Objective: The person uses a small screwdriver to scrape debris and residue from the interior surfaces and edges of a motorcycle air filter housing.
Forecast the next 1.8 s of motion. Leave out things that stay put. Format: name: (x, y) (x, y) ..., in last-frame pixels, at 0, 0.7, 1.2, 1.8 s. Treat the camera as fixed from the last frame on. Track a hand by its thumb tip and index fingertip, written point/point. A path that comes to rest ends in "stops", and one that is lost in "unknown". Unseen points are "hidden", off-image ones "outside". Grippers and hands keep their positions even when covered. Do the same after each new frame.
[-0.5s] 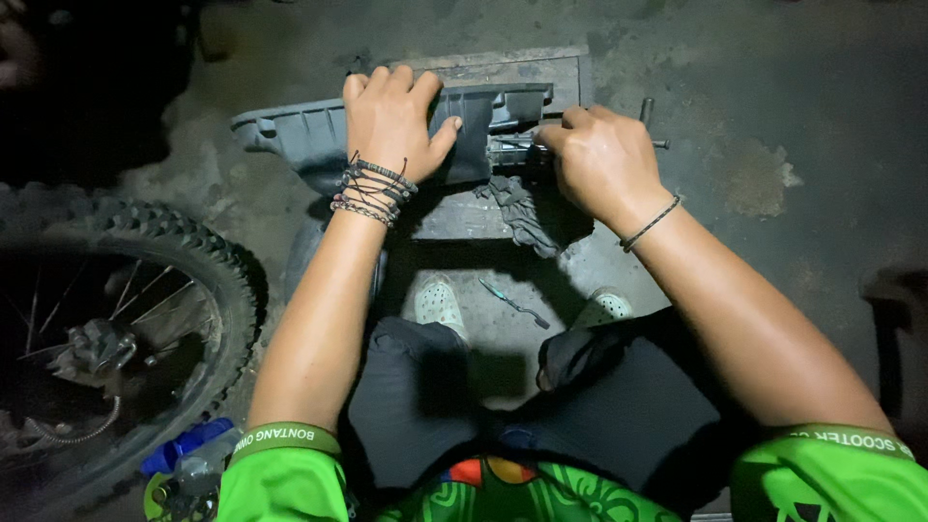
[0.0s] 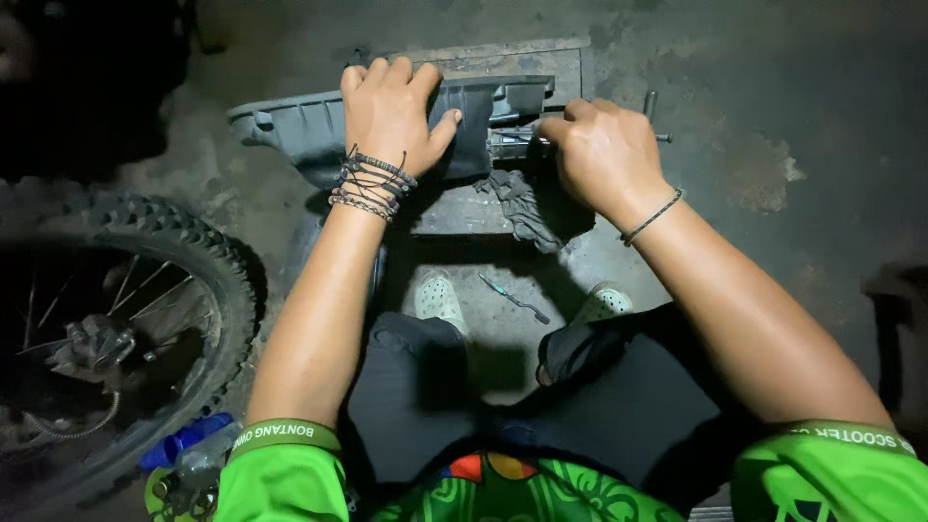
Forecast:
gray plastic air filter housing: (428, 126) (427, 127) (426, 140) (422, 147)
right hand: (578, 141)/(550, 137) (571, 139)/(554, 131) (580, 156)/(553, 146) (565, 187)/(522, 150)

